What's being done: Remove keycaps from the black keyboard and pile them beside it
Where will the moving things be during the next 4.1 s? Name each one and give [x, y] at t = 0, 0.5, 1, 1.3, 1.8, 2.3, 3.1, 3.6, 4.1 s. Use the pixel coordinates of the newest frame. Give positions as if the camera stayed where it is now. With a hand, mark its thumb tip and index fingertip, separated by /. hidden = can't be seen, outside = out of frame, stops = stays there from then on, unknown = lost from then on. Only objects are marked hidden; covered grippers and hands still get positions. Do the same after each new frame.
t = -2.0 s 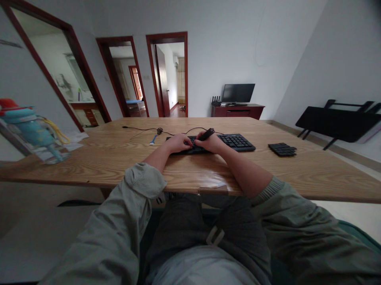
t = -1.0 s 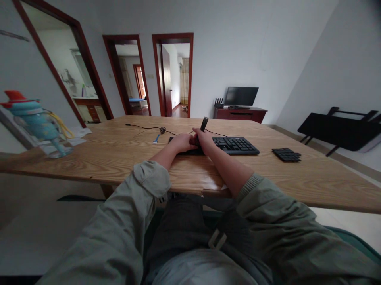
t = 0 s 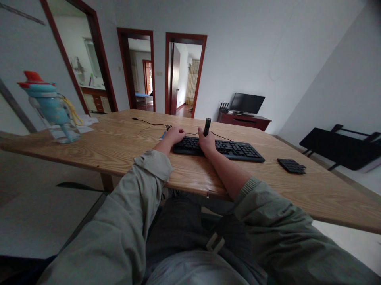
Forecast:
black stick-shaped prying tool: [207, 129] [204, 129] [220, 123] [210, 140] [226, 134] [356, 164] [324, 168] [321, 168] hidden
right hand: [198, 128]/[200, 136] [197, 127]/[198, 136] [211, 121]/[211, 130] [205, 143]/[205, 142] [226, 140]/[224, 139] [334, 169]/[334, 167] [315, 172]/[314, 170] [312, 172]/[313, 171] unknown

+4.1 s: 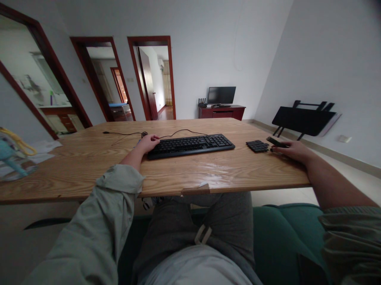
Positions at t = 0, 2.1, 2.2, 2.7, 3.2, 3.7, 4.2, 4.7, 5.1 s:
black stick-shaped prying tool: hidden hidden [281, 110] [184, 132] [187, 134] [187, 133] [185, 134] [181, 137] [182, 135]
left hand: [160, 141]/[159, 140] [162, 139]/[160, 143] [164, 140]/[161, 145] [157, 141]/[158, 141] [171, 147]/[171, 147] [172, 150]/[173, 149] [171, 150]/[173, 150] [171, 151]/[173, 152] [173, 152]/[174, 153]

